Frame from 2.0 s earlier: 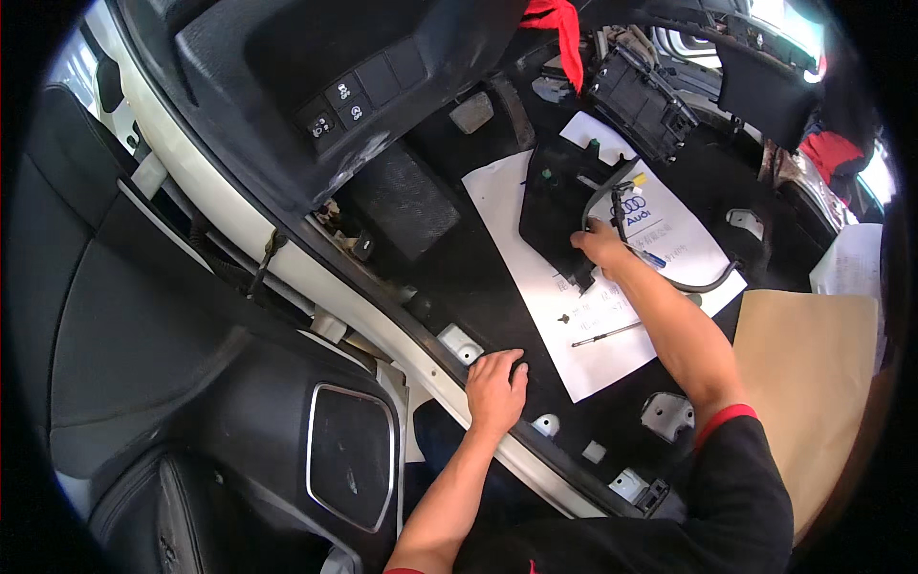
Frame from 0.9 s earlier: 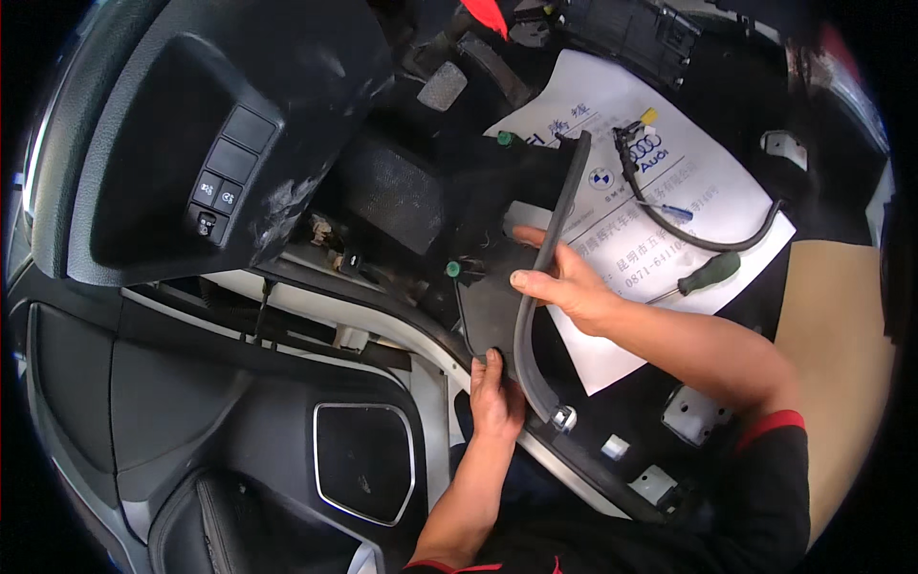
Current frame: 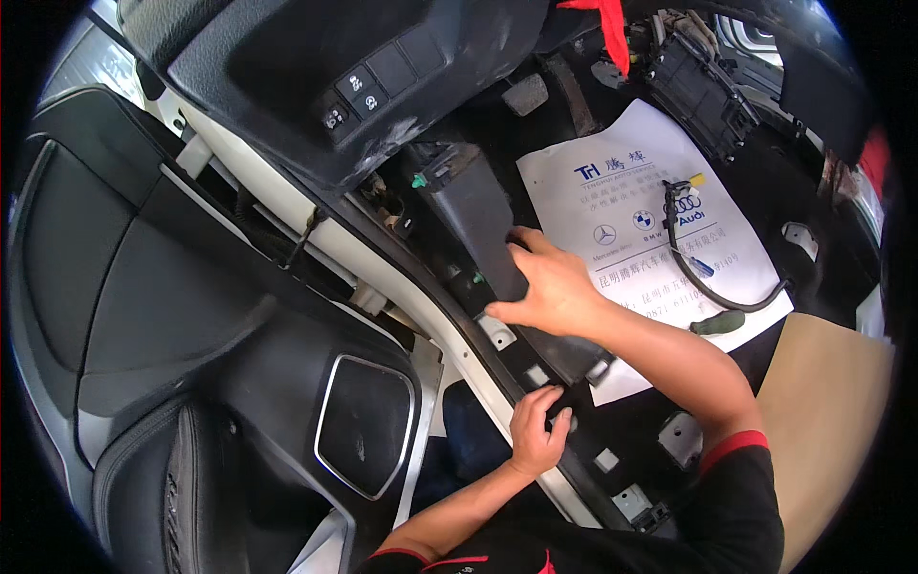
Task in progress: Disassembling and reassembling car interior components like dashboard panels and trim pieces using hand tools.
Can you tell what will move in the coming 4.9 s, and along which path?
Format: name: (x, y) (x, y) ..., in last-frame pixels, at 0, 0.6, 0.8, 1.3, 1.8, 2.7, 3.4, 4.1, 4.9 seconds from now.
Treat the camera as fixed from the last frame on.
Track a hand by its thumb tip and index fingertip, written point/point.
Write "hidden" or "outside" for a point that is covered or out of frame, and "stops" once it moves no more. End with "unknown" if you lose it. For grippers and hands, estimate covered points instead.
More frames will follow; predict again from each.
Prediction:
black plastic kick panel trim: (491, 237) (444, 235) (441, 233) (459, 211) (469, 198) (424, 226) (413, 244) (412, 245) (407, 239)
left hand: (567, 409)/(556, 390) (569, 409)/(561, 391) (570, 409)/(563, 391) (569, 408)/(563, 392) (573, 408)/(568, 393) (570, 410)/(567, 395) (557, 420)/(556, 406) (372, 231)/(345, 225) (370, 212)/(356, 221)
right hand: (499, 309)/(507, 248) (433, 282)/(442, 230) (428, 281)/(443, 227) (456, 255)/(463, 214) (458, 235)/(477, 198) (420, 272)/(434, 226) (431, 308)/(457, 240) (426, 312)/(450, 247) (421, 306)/(444, 243)

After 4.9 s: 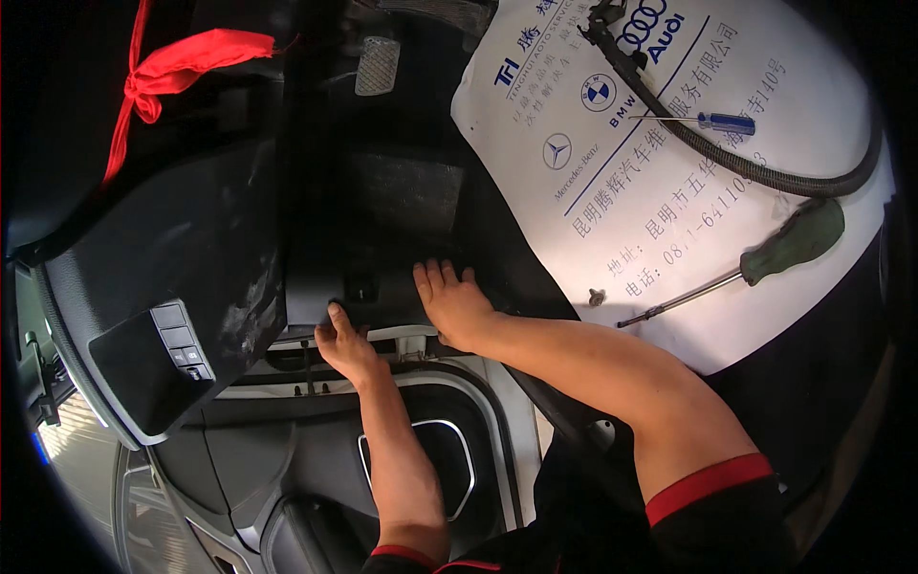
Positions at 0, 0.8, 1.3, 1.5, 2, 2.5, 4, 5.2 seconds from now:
black plastic kick panel trim: (384, 291) (385, 290) (385, 287) (386, 288) (385, 288) (379, 286) (400, 277) (419, 264)
left hand: (332, 305)/(336, 309) (332, 301)/(334, 304) (336, 306)/(340, 309) (337, 304)/(341, 309) (337, 300)/(339, 304) (335, 300)/(342, 323) (534, 345)/(531, 334) (528, 341)/(501, 335)
right hand: (445, 330)/(423, 267) (444, 322)/(421, 264) (447, 326)/(423, 263) (450, 330)/(423, 264) (444, 323)/(416, 257) (438, 320)/(409, 250) (383, 242)/(386, 220) (418, 238)/(421, 220)

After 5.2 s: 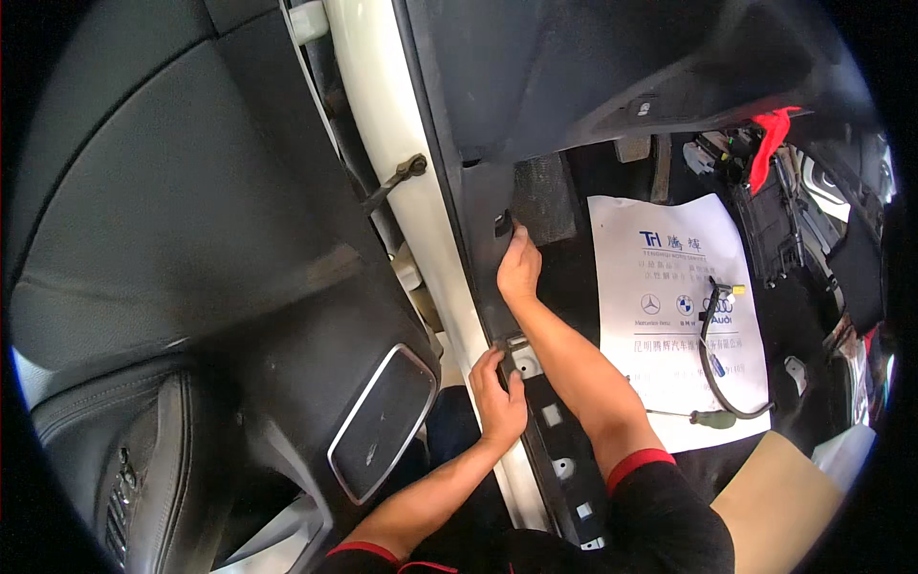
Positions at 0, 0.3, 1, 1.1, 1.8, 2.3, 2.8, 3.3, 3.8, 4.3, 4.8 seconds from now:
black plastic kick panel trim: (491, 247) (490, 252) (484, 254) (483, 251) (431, 240) (434, 246) (446, 247) (448, 247) (469, 251) (484, 255) (495, 257)
left hand: (513, 376)/(498, 355) (506, 354)/(480, 336) (501, 318)/(462, 304) (499, 306)/(458, 295) (474, 299)/(446, 290) (467, 304)/(445, 297) (469, 305)/(446, 298) (472, 304)/(447, 300) (499, 379)/(480, 357) (521, 413)/(511, 388) (506, 383)/(484, 361)
right hand: (517, 235)/(512, 223) (522, 226)/(514, 215) (511, 174)/(497, 176) (508, 183)/(498, 174) (479, 197)/(470, 179) (480, 179)/(470, 162) (495, 127)/(475, 111) (493, 134)/(478, 130) (500, 278)/(505, 257) (518, 234)/(511, 227) (496, 329)/(521, 284)

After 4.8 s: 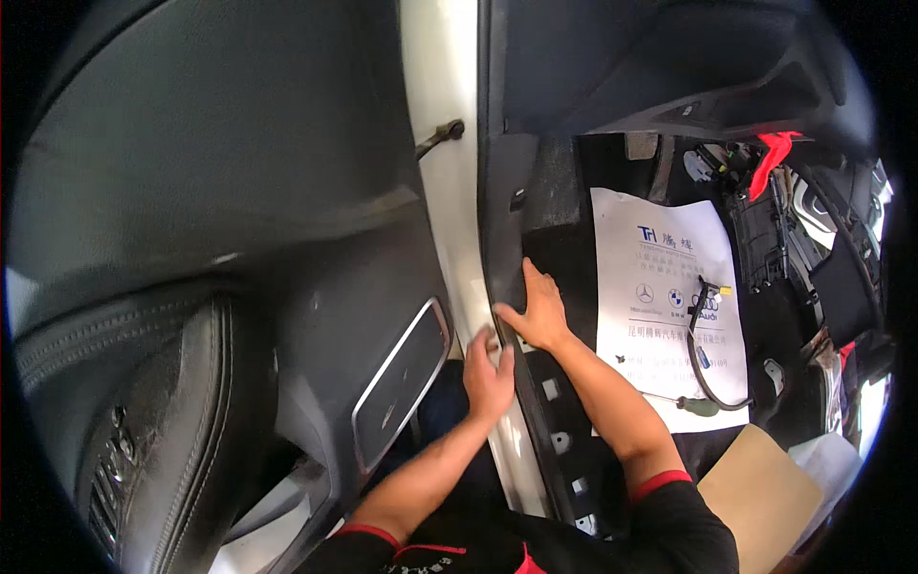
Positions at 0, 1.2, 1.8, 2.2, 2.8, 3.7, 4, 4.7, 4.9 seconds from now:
left hand: (507, 353)/(486, 330) (497, 306)/(491, 304) (491, 310)/(487, 304) (488, 291)/(488, 292) (479, 275)/(479, 273) (481, 272)/(471, 264) (480, 244)/(470, 235) (499, 154)/(470, 150) (500, 134)/(469, 128)
right hand: (501, 300)/(528, 259) (545, 270)/(560, 253) (527, 213)/(538, 199) (506, 269)/(532, 238) (495, 305)/(531, 257) (556, 276)/(554, 267) (546, 278)/(545, 271) stops

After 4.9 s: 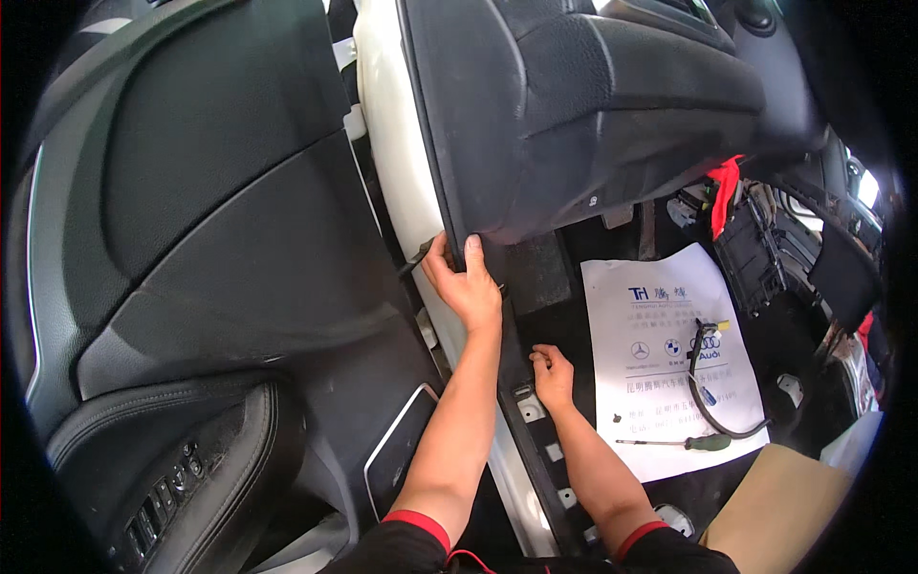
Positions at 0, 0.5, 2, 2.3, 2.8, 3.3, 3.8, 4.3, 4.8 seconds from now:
left hand: (471, 237)/(446, 235) (445, 264)/(443, 261) (480, 257)/(460, 227) (488, 332)/(471, 307) (474, 241)/(458, 212) (488, 235)/(478, 202) (527, 187)/(515, 160) (482, 142)/(468, 126) (461, 132)/(454, 137)
right hand: (537, 355)/(536, 347) (530, 354)/(529, 348) (554, 329)/(553, 324) (559, 329)/(558, 323) (557, 328)/(557, 322) (553, 329)/(553, 324) (547, 333)/(546, 327) (544, 325)/(544, 319) (550, 333)/(551, 327)

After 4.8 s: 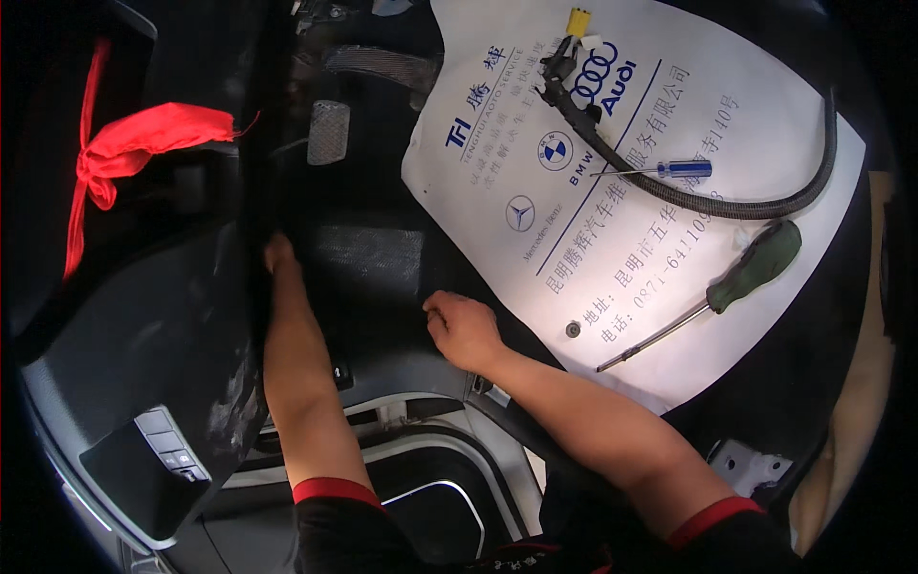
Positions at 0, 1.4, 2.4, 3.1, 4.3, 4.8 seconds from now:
green-handled screwdriver: (707, 304) (707, 304) (707, 304) (695, 314) (682, 430) (682, 430)
left hand: (264, 227)/(271, 229) (287, 151)/(293, 143) (592, 422)/(586, 405) (685, 461)/(679, 447) (364, 324)/(357, 296) (328, 465)/(327, 430)
right hand: (437, 313)/(434, 303) (441, 316)/(438, 306) (464, 317)/(458, 309) (736, 281)/(736, 266) (739, 382)/(741, 373) (705, 398)/(710, 389)

